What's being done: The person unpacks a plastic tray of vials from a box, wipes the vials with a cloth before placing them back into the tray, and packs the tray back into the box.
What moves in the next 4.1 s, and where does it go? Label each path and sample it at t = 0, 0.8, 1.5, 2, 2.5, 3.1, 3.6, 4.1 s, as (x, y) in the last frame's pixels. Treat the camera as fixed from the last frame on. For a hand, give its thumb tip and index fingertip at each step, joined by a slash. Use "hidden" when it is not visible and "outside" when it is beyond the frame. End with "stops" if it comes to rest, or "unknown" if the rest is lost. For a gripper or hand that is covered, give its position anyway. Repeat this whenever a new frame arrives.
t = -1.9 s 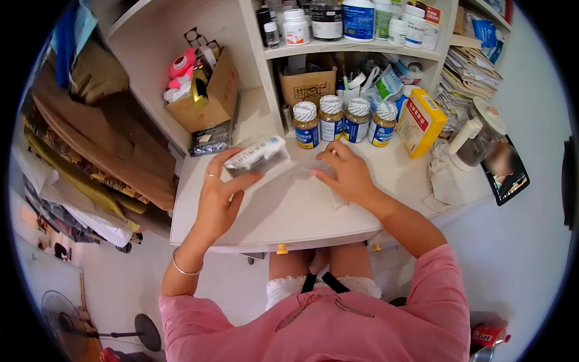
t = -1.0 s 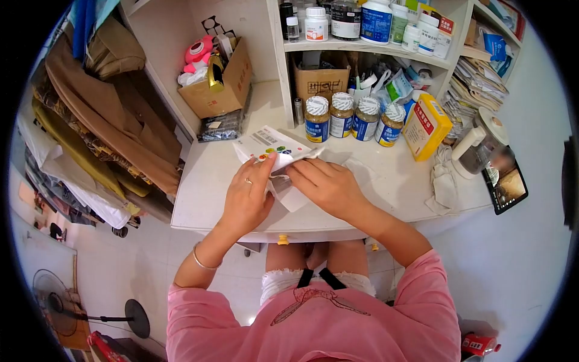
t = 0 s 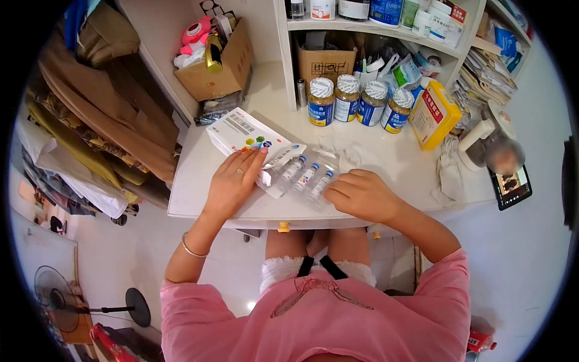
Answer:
white medicine box: (250, 142) (189, 164) (208, 154) (217, 149) (207, 135) (222, 137) stops
clear plastic vial tray: (305, 178) (305, 179) (298, 169) (298, 169) (298, 169) (298, 169) (272, 165) (314, 190)
clear plastic vial tray: hidden hidden hidden hidden hidden hidden (320, 166) (322, 147)
white wiping cloth: (353, 157) (353, 157) (353, 157) (353, 157) (353, 157) (353, 157) (353, 157) (363, 143)
blue-capped glass vial: hidden (274, 174) (266, 170) (266, 170) (266, 170) (266, 170) (241, 166) (282, 195)
blue-capped glass vial: hidden (289, 177) (282, 170) (282, 170) (282, 170) (282, 170) (255, 165) (296, 192)
left hand: (252, 171)/(263, 146) (193, 184)/(176, 157) (209, 181)/(173, 142) (218, 179)/(178, 134) (207, 166)/(199, 127) (254, 137)/(250, 108) (257, 185)/(260, 138) (298, 218)/(305, 169)
right hand: (341, 197)/(332, 194) (356, 192)/(351, 189) (354, 177)/(342, 165) (354, 181)/(340, 170) (357, 185)/(345, 171) (362, 178)/(349, 160) (331, 195)/(330, 133) (357, 148)/(353, 126)

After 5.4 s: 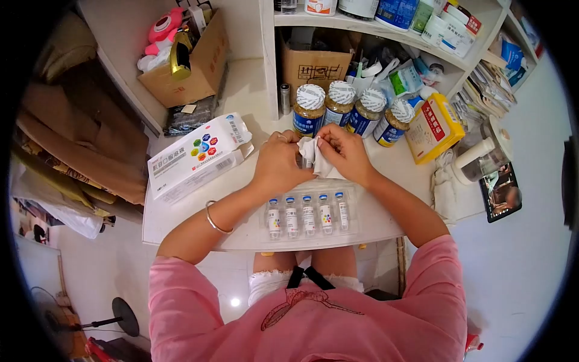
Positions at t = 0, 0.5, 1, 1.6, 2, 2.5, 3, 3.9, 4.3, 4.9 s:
white wiping cloth: (319, 157) (310, 145) (342, 153) (324, 148) (340, 173) (338, 148) (335, 153) (320, 168) (323, 165) (332, 151)
blue-capped glass vial: hidden (307, 157) (322, 149) (338, 134) (325, 160) (313, 157) (309, 162) (315, 166) stops
blue-capped glass vial: hidden (290, 167) (290, 167) (290, 167) (290, 167) (290, 167) (290, 167) (287, 160) (296, 143) (327, 157)
left hand: (309, 165)/(298, 156) (314, 170)/(314, 162) (316, 160)/(320, 159) (321, 174)/(305, 147) (315, 168)/(318, 150) (306, 145)/(306, 138) (308, 163)/(307, 143) (290, 161)/(272, 159) (299, 146)/(292, 143) (320, 160)/(325, 155)
right hand: (318, 140)/(321, 137) (328, 141)/(326, 133) (343, 135)/(334, 124) (329, 146)/(317, 134) (331, 144)/(325, 175) (347, 120)/(342, 137) (338, 127)/(338, 143) (317, 152)/(326, 159) (320, 149)/(332, 156) (335, 143)/(327, 139)

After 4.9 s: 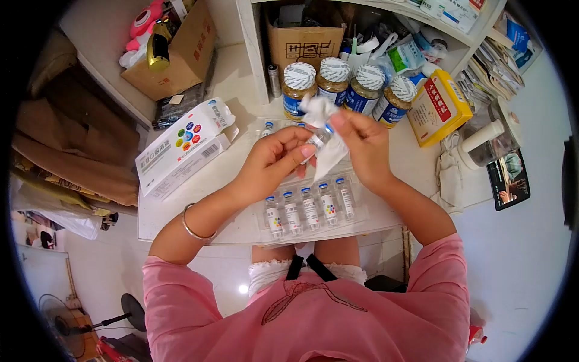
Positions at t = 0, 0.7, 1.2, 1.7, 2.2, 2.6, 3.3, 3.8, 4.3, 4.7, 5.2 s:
clear plastic vial tray: (299, 139) hidden hidden hidden (300, 144) (301, 144) (304, 155) stops
white wiping cloth: (325, 134) (316, 153) (309, 152) (325, 160) (320, 137) (321, 137) (321, 140) (322, 138) (313, 156) (312, 154) (312, 160)
blue-capped glass vial: (318, 141) (306, 145) (308, 127) (309, 139) (279, 137) (283, 142) (286, 156) stops
blue-capped glass vial: (267, 132) (267, 132) (267, 132) (267, 132) (267, 132) (267, 132) (267, 132) (268, 163) (267, 165) (259, 161) (291, 143)
left hand: (310, 145)/(317, 140) (304, 167)/(314, 120) (308, 160)/(301, 105) (302, 140)/(305, 121) (285, 130)/(281, 116) (286, 150)/(287, 116) (288, 149)/(286, 131) (262, 154)/(274, 148) (260, 155)/(274, 149) (258, 160)/(267, 149) (301, 142)/(293, 133)
right hand: (327, 125)/(319, 122) (315, 132)/(305, 134) (306, 143)/(297, 123) (320, 128)/(314, 153) (312, 135)/(330, 136) (313, 137)/(328, 138) (312, 142)/(328, 140) (312, 140)/(321, 132) (308, 159)/(298, 145) (308, 156)/(297, 144) (305, 154)/(297, 119)

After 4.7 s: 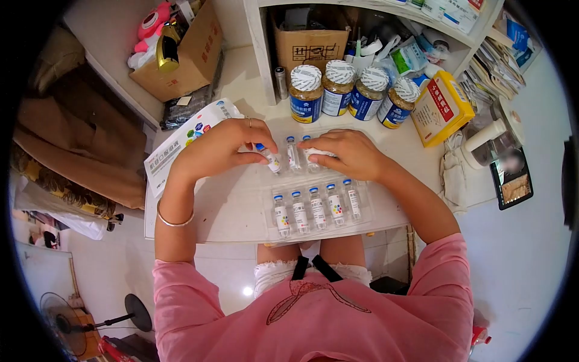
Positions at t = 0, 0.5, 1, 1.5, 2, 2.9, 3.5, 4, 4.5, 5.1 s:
white wiping cloth: (318, 154) (318, 159) (323, 168) (345, 136) (332, 151) (340, 132) (334, 138) (331, 140) (305, 218) (347, 145)
blue-capped glass vial: (269, 158) (299, 141) (314, 150) (319, 149) (316, 163) (275, 149) (274, 158) (273, 151) stops
blue-capped glass vial: (281, 215) (281, 215) (281, 215) (281, 215) (281, 215) (281, 215) (281, 215) (281, 215) (279, 211) (305, 152)
left hand: (266, 159)/(275, 149) (308, 141)/(300, 133) (307, 151)/(317, 134) (320, 157)/(319, 139) (316, 172)/(318, 155) (279, 148)/(272, 132) (279, 153)/(277, 139) (269, 216)/(284, 209) (271, 209)/(283, 201) (301, 161)/(305, 142)
right hand: (314, 156)/(304, 144) (311, 153)/(304, 119) (316, 162)/(311, 165) (335, 118)/(323, 143) (320, 152)/(320, 140) (324, 124)/(326, 126) (319, 135)/(321, 133) (315, 138)/(319, 135) (305, 223)/(297, 208) (347, 143)/(334, 133)

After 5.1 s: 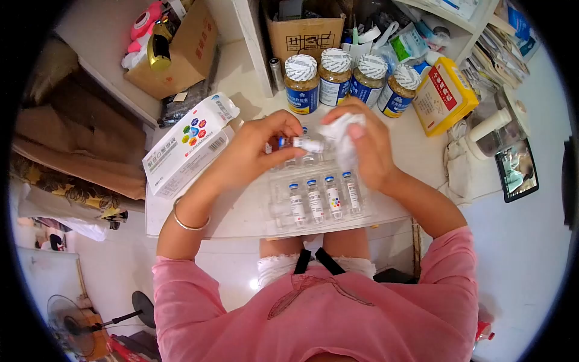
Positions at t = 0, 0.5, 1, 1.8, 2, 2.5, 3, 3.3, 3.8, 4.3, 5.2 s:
white wiping cloth: (344, 136) (324, 135) (322, 144) (335, 141) (337, 137) (340, 137) (333, 133) (329, 129) (344, 107) (331, 125) (309, 169)
blue-capped glass vial: (301, 144) (307, 137) (299, 126) (320, 155) (322, 150) (325, 148) (319, 141) (323, 147) (321, 141) stops
left hand: (297, 153)/(301, 133) (306, 150)/(307, 127) (306, 133)/(309, 113) (322, 165)/(319, 145) (323, 160)/(321, 152) (322, 161)/(319, 148) (317, 148)/(313, 145) (304, 142)/(303, 126) (315, 165)/(326, 149) (303, 166)/(314, 155) (284, 195)/(292, 183)
right hand: (343, 133)/(330, 124) (319, 148)/(315, 133) (312, 157)/(308, 136) (324, 136)/(320, 129) (328, 129)/(319, 129) (338, 123)/(313, 119) (320, 135)/(310, 110) (318, 128)/(324, 116) (338, 95)/(340, 99) (323, 115)/(327, 118) (308, 159)/(313, 152)

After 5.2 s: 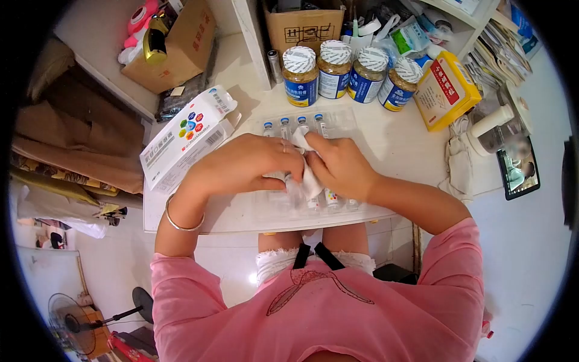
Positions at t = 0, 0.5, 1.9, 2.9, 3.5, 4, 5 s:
white wiping cloth: (308, 163) (306, 153) (323, 136) (332, 120) (332, 120) (347, 103) hidden
blue-capped glass vial: (293, 191) (290, 132) (307, 122) (320, 142) (318, 138) (341, 127) (337, 129)
left hand: (282, 189)/(290, 177) (298, 137)/(292, 122) (311, 149)/(312, 128) (322, 152)/(318, 135) (318, 138)/(321, 126) (315, 158)/(321, 142) (303, 203)/(316, 200)
right hand: (307, 153)/(312, 145) (308, 156)/(297, 124) (321, 137)/(315, 134) (328, 107)/(316, 114) (321, 116)/(313, 106) (334, 107)/(342, 100) (318, 167)/(326, 163)

